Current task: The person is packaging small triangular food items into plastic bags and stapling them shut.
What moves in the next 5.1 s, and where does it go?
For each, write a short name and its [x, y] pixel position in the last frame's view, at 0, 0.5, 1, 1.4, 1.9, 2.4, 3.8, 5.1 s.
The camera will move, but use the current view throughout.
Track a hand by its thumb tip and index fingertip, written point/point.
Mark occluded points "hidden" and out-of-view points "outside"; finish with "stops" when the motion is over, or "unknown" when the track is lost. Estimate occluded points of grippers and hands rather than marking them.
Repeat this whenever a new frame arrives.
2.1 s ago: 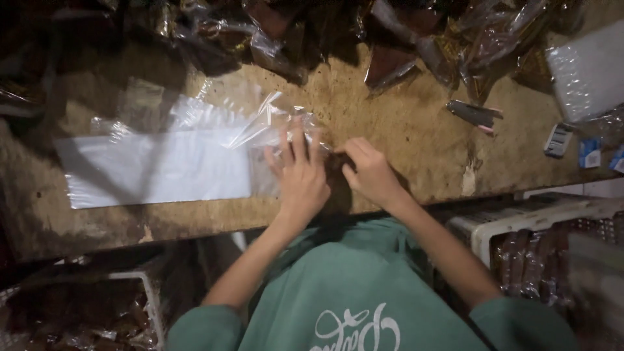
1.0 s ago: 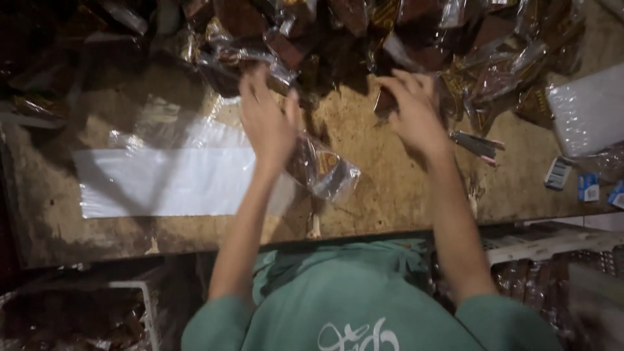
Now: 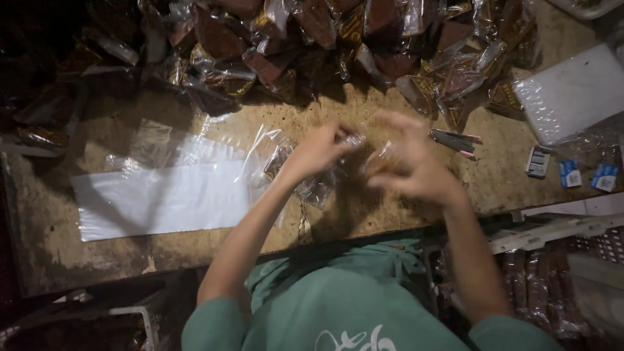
long clear plastic bag: [302, 174] [299, 156] [292, 171] [289, 158] [298, 159] [294, 165] [293, 157] [298, 138]
wrapped brown triangular snack: [382, 159] [375, 151] [339, 178] [324, 174] [315, 170] hidden hidden hidden
wrapped brown triangular snack: [349, 139] [330, 165] [313, 170] hidden hidden hidden hidden hidden
wrapped brown triangular snack: hidden hidden [413, 87] [413, 87] [413, 87] [413, 87] [340, 191] [314, 160]
left hand: [361, 150]/[354, 140] [326, 187]/[331, 160] [321, 195]/[320, 193] [321, 178]/[318, 176] [290, 155]/[273, 145] [313, 134]/[291, 106] [346, 215]/[335, 179] [310, 194]/[316, 192]
right hand: [366, 180]/[371, 157] [360, 171]/[386, 131] [331, 177]/[334, 165] [339, 189]/[331, 167] [331, 182]/[331, 164] [350, 119]/[350, 106] [344, 202]/[349, 179] [383, 114]/[399, 84]

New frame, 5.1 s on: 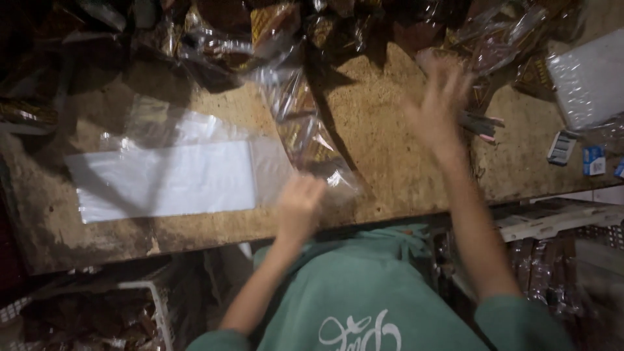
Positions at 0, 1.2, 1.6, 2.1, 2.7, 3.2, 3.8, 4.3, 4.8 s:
long clear plastic bag: [304, 129] [299, 123] [303, 122] [305, 129] [323, 127] [334, 142] [390, 189] [400, 194] [382, 229]
wrapped brown triangular snack: [320, 151] [321, 141] [324, 139] [325, 136] hidden hidden hidden hidden hidden
wrapped brown triangular snack: hidden [386, 47] [389, 117] [359, 195] [369, 160] hidden hidden hidden hidden
left hand: [316, 189]/[323, 187] [332, 176]/[340, 160] [339, 172]/[345, 167] [336, 181]/[337, 178] [375, 172]/[364, 170] [387, 193]/[381, 174] [395, 209]/[403, 170] [392, 214]/[389, 199] [393, 249]/[387, 202]
right hand: [396, 104]/[417, 71] [383, 64]/[397, 21] [368, 132]/[393, 86] [371, 210]/[359, 172] [377, 208]/[374, 168] [377, 202]/[366, 196] [464, 204]/[509, 130] [460, 233]/[465, 185] [417, 217]/[409, 220]

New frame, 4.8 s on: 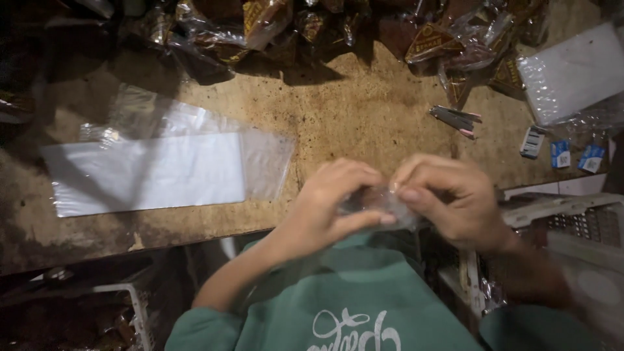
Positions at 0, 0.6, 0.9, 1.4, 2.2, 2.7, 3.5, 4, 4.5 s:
small stapler with pink tips: [455, 119] [455, 119] [455, 119] [447, 114] [486, 159] [475, 150] [465, 142] stops
long clear plastic bag: [378, 203] [398, 180] [395, 169] [374, 168] [396, 161] [410, 146] [604, 263] hidden hidden
left hand: [389, 221]/[382, 178] [415, 193]/[406, 163] [414, 177]/[411, 160] [388, 170]/[376, 166] [445, 178]/[448, 161] [374, 188]/[376, 133] [328, 167]/[306, 140] [306, 178]/[289, 151] [315, 173]/[300, 147]
right hand: [411, 189]/[404, 193] [405, 194]/[407, 177] [401, 155]/[384, 172] [455, 117]/[451, 108] [540, 166]/[468, 157] [446, 134]/[469, 116] [595, 272]/[603, 268] outside unknown

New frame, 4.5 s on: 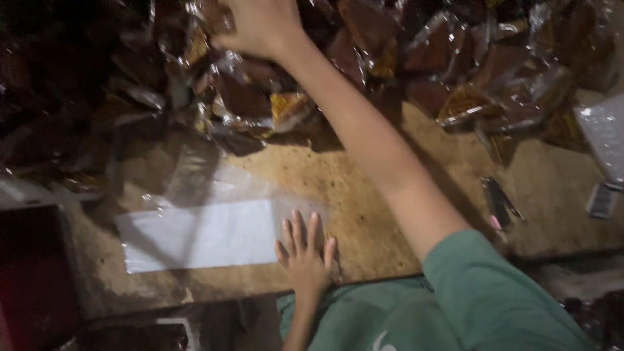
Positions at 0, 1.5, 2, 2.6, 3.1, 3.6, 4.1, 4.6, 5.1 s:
small stapler with pink tips: [498, 203] [498, 203] [498, 203] [498, 203] [487, 203] [409, 269] [451, 244] [391, 272] [391, 272]
wrapped brown triangular snack: hidden [292, 194] [365, 252] [360, 276] [363, 275] [380, 279] [361, 271] [279, 266] hidden
wrapped brown triangular snack: hidden hidden hidden [340, 233] [340, 233] [340, 233] [340, 233] [340, 236] [398, 231]
left hand: [330, 239]/[312, 215] [324, 205]/[267, 190] [385, 259]/[374, 229] [371, 262]/[366, 256] [365, 252]/[364, 247] [378, 260]/[375, 258] [362, 256]/[377, 252] [283, 264]/[270, 246] [287, 206]/[263, 164]

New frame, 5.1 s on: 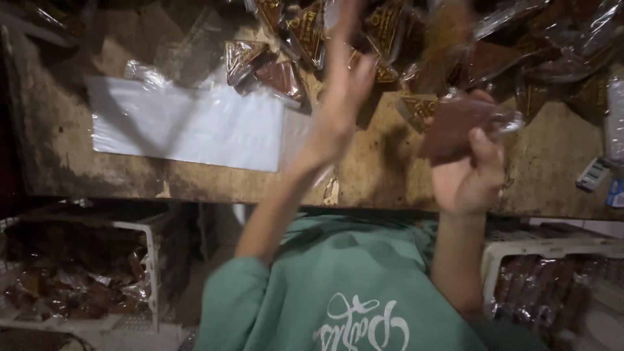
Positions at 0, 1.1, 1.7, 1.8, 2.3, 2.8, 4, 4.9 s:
long clear plastic bag: [295, 144] [282, 124] [297, 126] [301, 134] [303, 123] [297, 127] [297, 114] [321, 132]
wrapped brown triangular snack: [243, 59] [300, 68] [371, 148] [349, 178] [341, 147] hidden hidden hidden
wrapped brown triangular snack: [417, 110] [417, 110] [417, 110] [417, 110] [417, 110] [414, 128] [357, 156] hidden
wrapped brown triangular snack: hidden hidden [371, 79] [371, 79] [371, 79] [370, 86] [334, 136] hidden
wrapped brown triangular snack: hidden hidden [431, 78] [431, 78] [431, 78] [431, 78] [431, 78] [401, 127]
left hand: [359, 66]/[340, 14] [320, 169]/[308, 163] [315, 164]/[314, 160] [318, 162]/[321, 160] [333, 174]/[332, 172] [357, 118]/[362, 105] [344, 173]/[351, 127] [341, 25]/outside
right hand: [460, 142]/[473, 104] [276, 115]/[287, 55] [358, 173]/[372, 134] [359, 192]/[351, 152] [352, 158]/[358, 148] [402, 127]/[416, 114] [362, 167]/[360, 138] [405, 141]/[411, 116]

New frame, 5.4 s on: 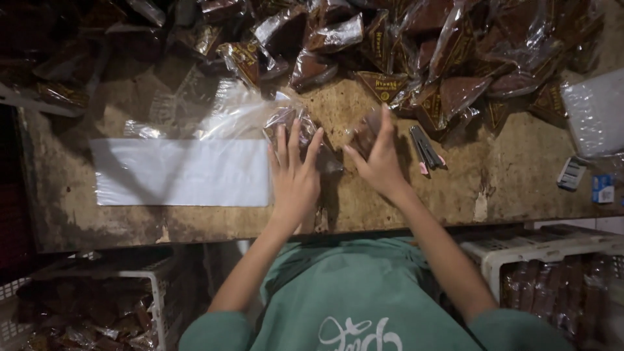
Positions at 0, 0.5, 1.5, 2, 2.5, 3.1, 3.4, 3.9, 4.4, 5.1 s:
long clear plastic bag: [288, 132] [286, 145] [298, 141] [304, 150] [315, 162] [302, 149] [306, 148] [263, 109] [259, 115] [286, 117]
wrapped brown triangular snack: [365, 135] [344, 171] [318, 154] hidden hidden hidden hidden hidden hidden hidden
wrapped brown triangular snack: [381, 88] [381, 88] [381, 88] [381, 88] [368, 75] [388, 144] [364, 174] hidden hidden hidden
wrapped brown triangular snack: [312, 70] [312, 70] [312, 70] [312, 70] [318, 58] [318, 152] [332, 163] hidden hidden hidden
wrapped brown triangular snack: hidden hidden hidden hidden hidden hidden [421, 100] [421, 100] [421, 100] [390, 108]
left hand: [309, 161]/[320, 131] [323, 184]/[320, 182] [359, 179]/[354, 179] [269, 138]/[263, 121] [319, 77]/[306, 68] [354, 184]/[335, 153] [363, 197]/[350, 158] [289, 148]/[289, 149] [270, 143]/[274, 155] [319, 166]/[318, 163]
right hand: [345, 145]/[379, 101] [337, 171]/[327, 155] [346, 220]/[342, 172] [342, 227]/[342, 186] [374, 93]/[368, 71] [384, 162]/[402, 140] [356, 187]/[377, 147] [355, 202]/[352, 203] [316, 165]/[315, 161] [377, 135]/[414, 101]

